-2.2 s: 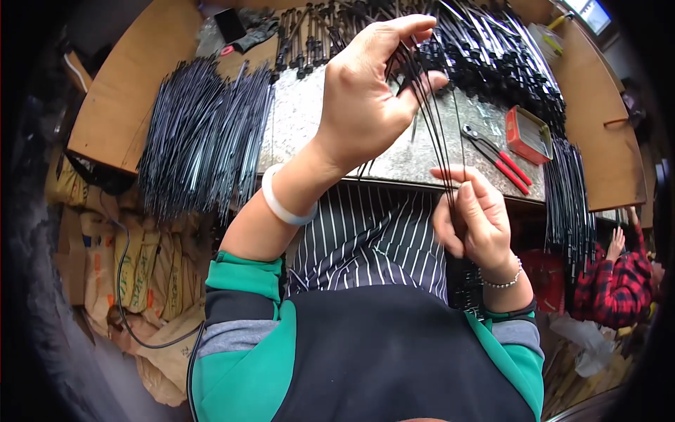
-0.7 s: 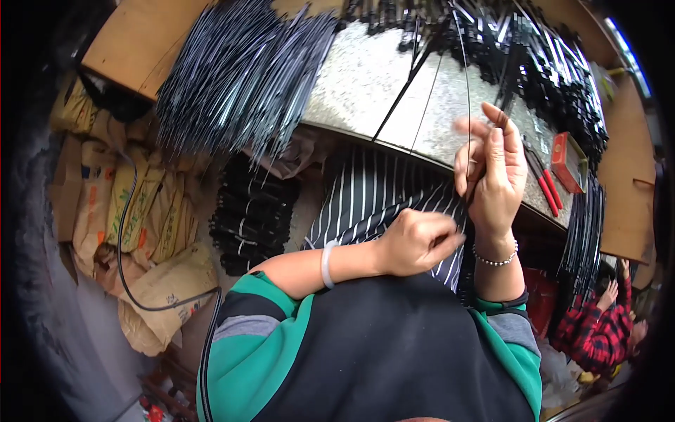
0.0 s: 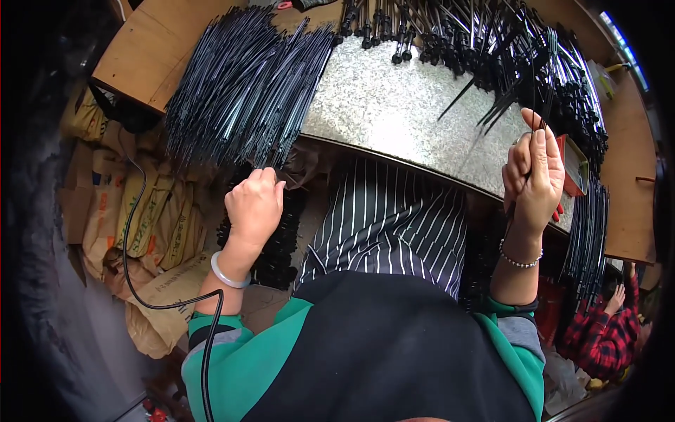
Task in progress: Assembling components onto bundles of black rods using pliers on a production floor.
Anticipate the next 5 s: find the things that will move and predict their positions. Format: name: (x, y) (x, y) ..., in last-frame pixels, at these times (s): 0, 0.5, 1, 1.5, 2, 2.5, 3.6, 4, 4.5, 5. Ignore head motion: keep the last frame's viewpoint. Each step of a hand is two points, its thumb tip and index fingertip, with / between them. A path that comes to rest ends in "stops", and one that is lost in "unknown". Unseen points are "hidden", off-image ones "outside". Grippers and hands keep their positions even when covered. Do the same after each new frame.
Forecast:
bundle of black umbrella ribs: (524, 87) (541, 91) (551, 104) (536, 152) (589, 156) (612, 134) (612, 122) (611, 120) (624, 147) (561, 162)
single black umbrella rib: hidden (301, 122) (412, 158) (487, 169) (557, 178) hidden hidden hidden hidden hidden
left hand: (279, 183)/(267, 184) (283, 183)/(288, 202) (460, 288)/(451, 294) (507, 328)/(499, 328) (536, 304)/(521, 302) (596, 114)/(606, 56) (606, 90)/(614, 64) (606, 93)/(611, 74) (608, 89)/(582, 34) (596, 139)/(590, 145)
right hand: (540, 132)/(523, 110) (554, 137)/(537, 116) (551, 148)/(534, 133) (535, 230)/(519, 225) (578, 219)/(564, 216) (607, 199)/(596, 194) (601, 171)/(592, 159) (599, 164)/(593, 156) (629, 190)/(613, 169) (538, 215)/(534, 214)

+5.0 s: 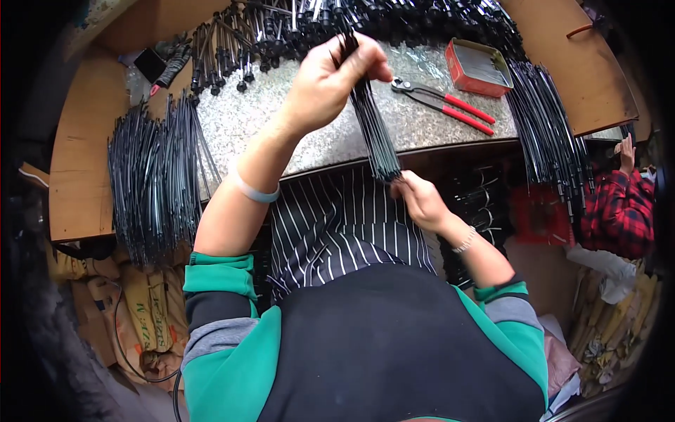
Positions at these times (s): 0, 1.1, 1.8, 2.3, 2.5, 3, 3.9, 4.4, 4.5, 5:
bundle of black umbrella ribs: (368, 114) (360, 101) (364, 92) (374, 97) (376, 98) (380, 102) (376, 104) stops
thin silver wire: hidden hidden hidden hidden (415, 101) (402, 105) (398, 106) (398, 106) (397, 107) (385, 118)
thin silver wire: hidden hidden hidden hidden hidden (403, 107) (399, 108) (398, 109) (397, 113) (389, 121)
left hand: (372, 48)/(383, 60) (362, 112)/(387, 106) (370, 107)/(404, 96) (382, 113)/(411, 105) (386, 113)/(414, 106) (391, 116)/(415, 110) (387, 117)/(407, 113) (388, 118)/(408, 114) (389, 118)/(408, 114) (389, 124)/(406, 119)
right hand: (401, 184)/(394, 186) (362, 103)/(349, 96) (460, 55)/(462, 50) (467, 50)/(466, 47) (430, 105)/(426, 95) (419, 113)/(412, 101) (412, 109)/(410, 101) (413, 111)/(411, 102) (413, 112)/(410, 103) (402, 121)/(398, 110)

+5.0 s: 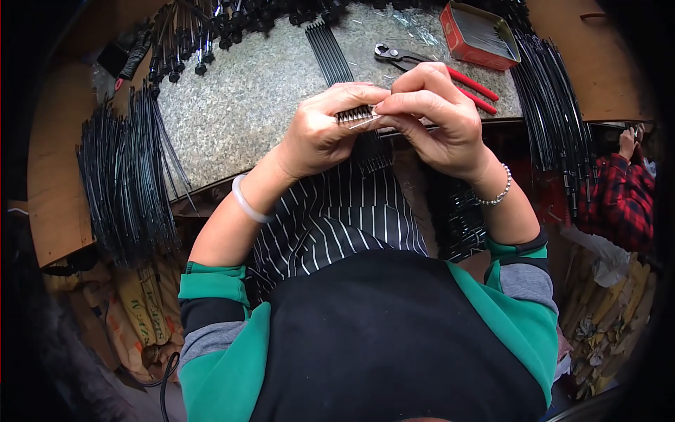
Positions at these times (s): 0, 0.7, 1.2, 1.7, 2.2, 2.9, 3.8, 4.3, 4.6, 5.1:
bundle of black umbrella ribs: (347, 100) (346, 98) (363, 130) (347, 239) (317, 225) (305, 217) (297, 219) (300, 222) (299, 213) (225, 312)
thin silver wire: (359, 119) (338, 128) (404, 188) (341, 334) (269, 324) (249, 311) (239, 311) (244, 316) (238, 306) (140, 300)
thin silver wire: (365, 123) (348, 139) (379, 134) (400, 131) (384, 128) (371, 130) (362, 132) (358, 134) (360, 120) (390, 286)
left hand: (368, 122)/(393, 117) (371, 136)/(388, 114) (363, 217)/(390, 114) (364, 279)/(376, 230) (327, 290)/(338, 233) (301, 294)/(321, 232) (294, 291)/(309, 229) (298, 292)/(314, 237) (297, 285)/(312, 230) (287, 420)/(306, 317)
right hand: (387, 121)/(380, 107) (374, 133)/(368, 120) (447, 137)/(449, 132) (422, 143)/(418, 132) (409, 145)/(401, 132) (401, 147)/(385, 133) (386, 149)/(372, 136) (383, 150)/(371, 134) (387, 139)/(371, 118) (339, 342)/(277, 208)

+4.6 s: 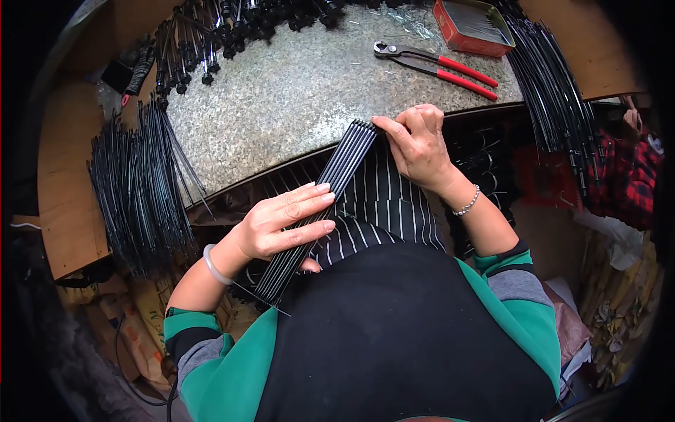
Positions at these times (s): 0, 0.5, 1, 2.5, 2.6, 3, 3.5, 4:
bundle of black umbrella ribs: (316, 211) (255, 282) (380, 153) (242, 190) (246, 189) (264, 179) (268, 193) (285, 165)
umbrella shaft with black hubs: hidden hidden (161, 34) (151, 292) (154, 291) (181, 283) (222, 236) (269, 204)
thin silver wire: (262, 299) (171, 282) (332, 251) hidden hidden hidden hidden hidden
thin silver wire: (367, 124) (397, 235) (361, 85) (132, 117) (135, 118) (166, 98) (225, 101) (262, 59)
left hand: (317, 278)/(330, 225) (311, 370)/(331, 262) (167, 52)/(160, 32) (67, 227)/(68, 125) (69, 225)/(72, 123) (88, 198)/(95, 104) (133, 154)/(170, 77) (142, 147)/(214, 61)
right hand: (393, 141)/(377, 122) (359, 314)/(302, 190) (337, 223)/(311, 195) (232, 262)/(240, 238) (232, 258)/(241, 236) (252, 244)/(251, 230) (263, 216)/(256, 180) (290, 173)/(279, 156)

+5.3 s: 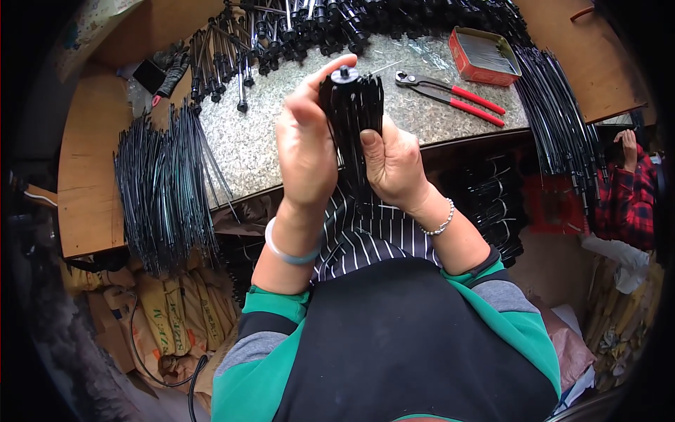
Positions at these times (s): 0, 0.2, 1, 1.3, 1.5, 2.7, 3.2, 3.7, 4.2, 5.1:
bundle of black umbrella ribs: (353, 129) (352, 133) (361, 138) (364, 138) (368, 141) (298, 191) (293, 188) (245, 180) (234, 184) (243, 193)
red-handled pliers: (450, 96) (450, 96) (450, 96) (450, 96) (450, 96) (450, 96) (450, 96) (420, 113) (359, 139) (346, 199)
umbrella shaft with black hubs: (355, 148) (344, 149) (360, 148) (361, 147) (365, 149) (296, 174) (292, 175) (258, 192) (253, 206) (256, 207)
thin silver wire: (364, 78) (364, 77) (380, 88) (379, 87) (376, 85) (327, 156) (321, 173) (249, 147) (237, 147) (251, 168)
left hand: (310, 88)/(343, 64) (323, 88)/(338, 64) (324, 98)/(339, 71) (327, 102)/(343, 75) (324, 108)/(347, 79) (340, 159)/(333, 135) (332, 153)/(332, 128) (263, 143)/(269, 125) (249, 147)/(256, 122) (267, 166)/(275, 142)
right hand: (354, 132)/(352, 121) (347, 142)/(364, 117) (367, 141)/(369, 125) (372, 137)/(372, 117) (378, 129)/(377, 114) (337, 226)/(358, 130) (415, 127)/(422, 144) (437, 152)/(441, 130) (393, 173)/(391, 137) (398, 255)/(421, 242)

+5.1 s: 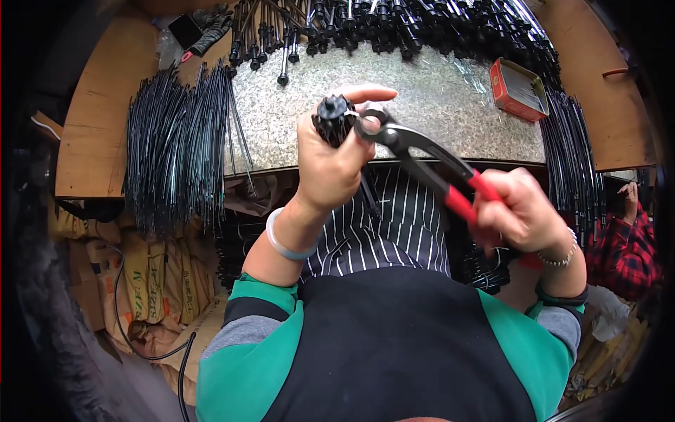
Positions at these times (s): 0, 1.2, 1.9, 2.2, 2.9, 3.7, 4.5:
bundle of black umbrella ribs: (337, 135) (364, 145) (350, 138) (441, 117) (467, 13) (473, 24) outside
red-handled pliers: (432, 169) (434, 166) (464, 123) (534, 109) stops
umbrella shaft with black hubs: (348, 153) (372, 151) (359, 153) (465, 127) outside outside hidden
thin silver wire: (353, 113) (377, 130) hidden hidden hidden hidden hidden
left hand: (379, 114)/(390, 95) (404, 130)/(418, 115) (325, 59)/(354, 30) (313, 76)/(365, 65) outside unknown
right hand: (473, 228)/(492, 219) (472, 204)/(451, 151) (486, 150)/(493, 127) (478, 176)/(488, 70) (473, 65)/(520, 27) (474, 22)/(481, 3) (487, 20)/(488, 10)

